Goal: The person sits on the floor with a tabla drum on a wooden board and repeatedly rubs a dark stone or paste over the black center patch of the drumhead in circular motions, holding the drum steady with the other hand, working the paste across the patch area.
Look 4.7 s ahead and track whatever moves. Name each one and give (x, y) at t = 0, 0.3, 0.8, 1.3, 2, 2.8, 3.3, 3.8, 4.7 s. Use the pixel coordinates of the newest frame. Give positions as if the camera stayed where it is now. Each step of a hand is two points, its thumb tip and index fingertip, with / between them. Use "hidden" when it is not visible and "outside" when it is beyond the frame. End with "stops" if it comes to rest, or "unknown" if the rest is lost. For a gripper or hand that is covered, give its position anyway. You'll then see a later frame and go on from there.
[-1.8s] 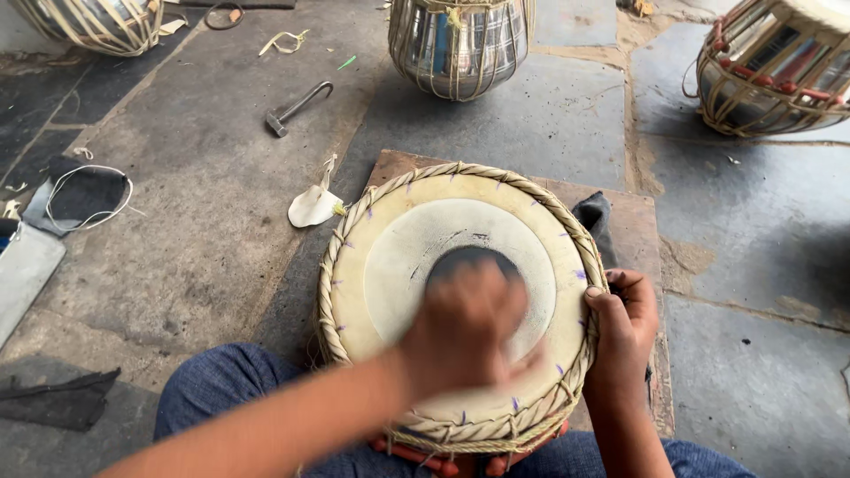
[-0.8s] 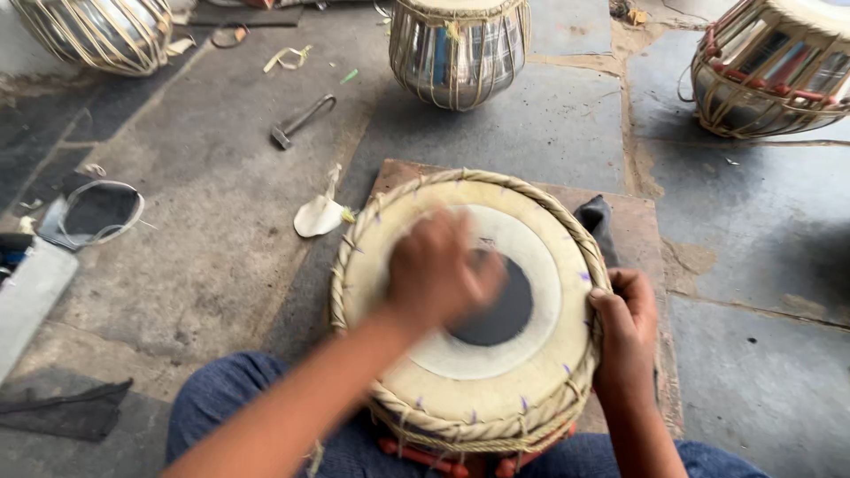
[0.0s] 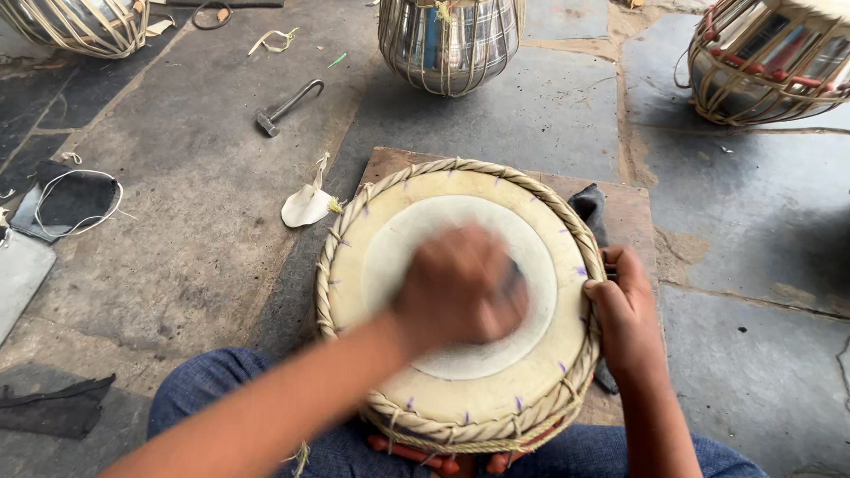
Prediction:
left hand: (511, 290)/(477, 271) (506, 214)/(474, 196) (569, 251)/(543, 217) (533, 213)/(498, 172) (466, 226)/(431, 184) (475, 219)/(431, 180) (514, 326)/(476, 270) (515, 299)/(469, 247) (508, 245)/(453, 197)

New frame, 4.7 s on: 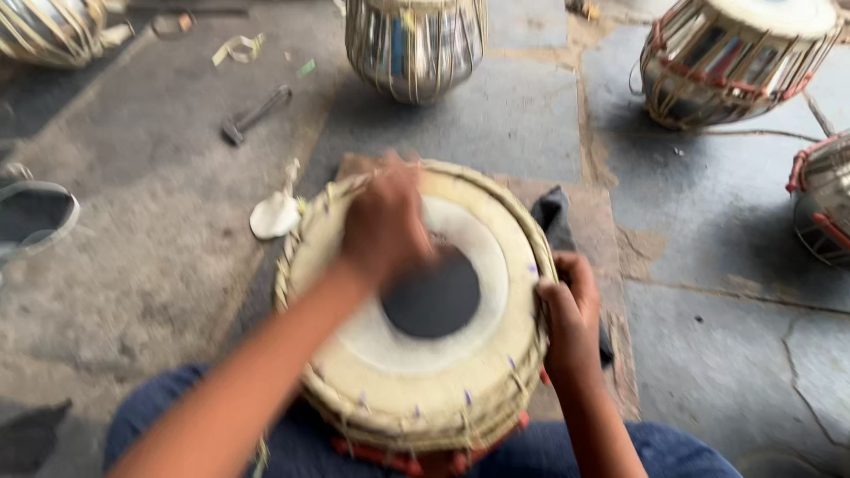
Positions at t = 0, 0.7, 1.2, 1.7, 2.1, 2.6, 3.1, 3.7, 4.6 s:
tabla drum with cream head and black patch: (416, 303) (411, 302) (418, 306) (420, 303) (423, 303) (419, 304) (421, 307) (426, 304) (444, 313)
left hand: (473, 246)/(419, 200) (464, 216)/(421, 199) (535, 294)/(499, 264) (467, 268)/(430, 246) (441, 236)/(405, 219) (433, 238)/(399, 224) (468, 266)/(435, 226) (453, 223)/(417, 206) (373, 235)/(345, 181)
right hand: (548, 286)/(543, 266) (547, 283)/(543, 268) (548, 285)/(546, 270) (553, 286)/(549, 269) (554, 286)/(548, 269) (553, 284)/(549, 271) (554, 278)/(549, 274) (563, 288)/(558, 283) (445, 321)/(470, 318)

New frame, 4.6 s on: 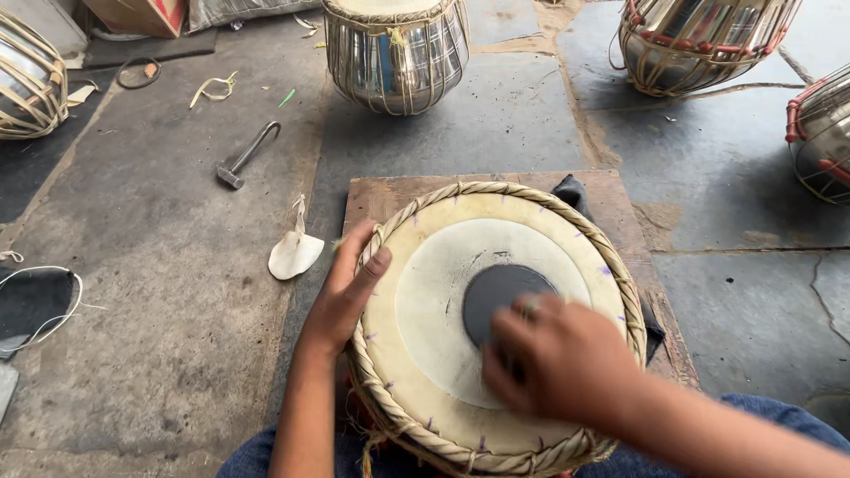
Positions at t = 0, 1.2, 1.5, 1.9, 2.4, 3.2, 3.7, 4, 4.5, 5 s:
tabla drum with cream head and black patch: (495, 325) (505, 325) (502, 328) (506, 328) stops
dark rubbing stone: (511, 365) hidden hidden (506, 406) (538, 319) (567, 262) (586, 225) (571, 256) (569, 253) (533, 334)
left hand: (411, 261)/(367, 210) (400, 278)/(394, 240) (386, 269)/(384, 242) (381, 278)/(374, 253) (386, 278)/(379, 251) (396, 287)/(383, 255) (395, 279)/(380, 252) stops
right hand: (500, 334)/(524, 326) (504, 333)/(516, 334) (503, 318)/(530, 320) (500, 343)/(518, 339) (518, 300)/(538, 300) (531, 246)/(546, 257) (543, 235)/(555, 247) (544, 250)/(554, 256) (539, 250)/(559, 256) (520, 312)/(532, 305)

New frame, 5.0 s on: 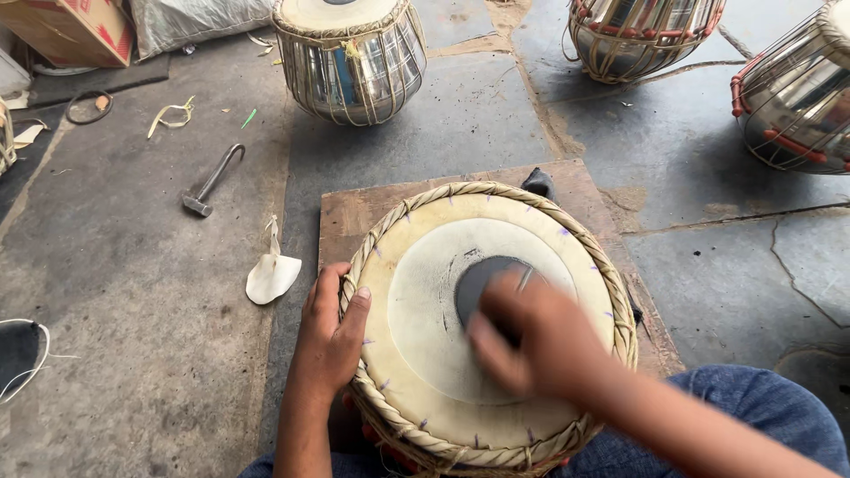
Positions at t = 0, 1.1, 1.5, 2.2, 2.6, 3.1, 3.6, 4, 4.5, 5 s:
tabla drum with cream head and black patch: (487, 325) (488, 321) (491, 319) (490, 331) (487, 332) (492, 330) (497, 326) (492, 328) (479, 316) (449, 309)
dark rubbing stone: (506, 332) (527, 237) (544, 198) (551, 230) (529, 205) (513, 286) (494, 389) (477, 388) (459, 353) hidden
left hand: (364, 290)/(350, 266) (364, 289)/(351, 264) (364, 290)/(350, 268) (368, 304)/(353, 278) (366, 316)/(356, 281) (357, 296)/(345, 279) (362, 290)/(352, 278) (361, 290)/(354, 284) (418, 305)/(418, 275) (463, 269)/(452, 262)
right hand: (491, 312)/(502, 303) (492, 238)/(509, 217) (510, 185)/(534, 161) (508, 249)/(536, 216) (488, 234)/(506, 203) (491, 251)/(508, 219) (471, 330)/(489, 313) (457, 337)/(484, 322) (484, 358)/(483, 342) (555, 229)/(546, 212)

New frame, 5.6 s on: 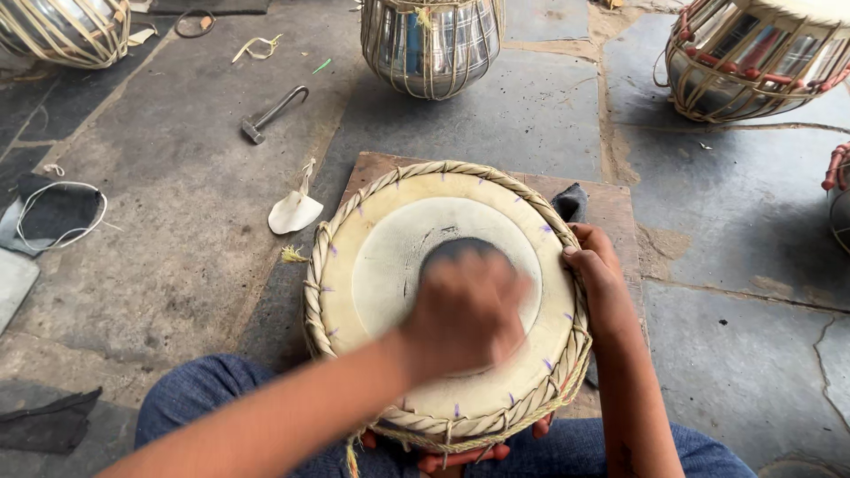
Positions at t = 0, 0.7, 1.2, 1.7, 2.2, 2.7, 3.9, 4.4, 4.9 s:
left hand: (495, 298)/(497, 274) (535, 325)/(521, 296) (501, 234)/(475, 147) (477, 214)/(472, 157) (519, 300)/(532, 232) (474, 233)/(460, 156) (513, 303)/(499, 222) (505, 260)/(481, 182) (501, 250)/(467, 171)
right hand: (572, 255)/(559, 233) (570, 251)/(568, 228) (578, 252)/(571, 228) (577, 255)/(570, 228) (581, 254)/(572, 225) (583, 257)/(575, 230) (580, 272)/(581, 242) stops

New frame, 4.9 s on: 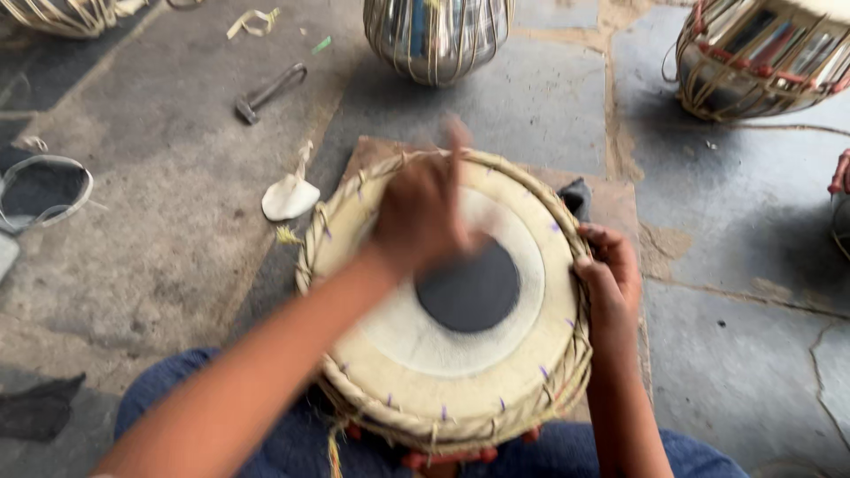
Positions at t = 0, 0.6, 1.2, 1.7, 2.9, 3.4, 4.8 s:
left hand: (505, 244)/(474, 159) (504, 244)/(477, 162) (555, 326)/(540, 246) (541, 301)/(531, 222) (543, 317)/(538, 248) (519, 257)/(505, 196) (502, 220)/(454, 142)

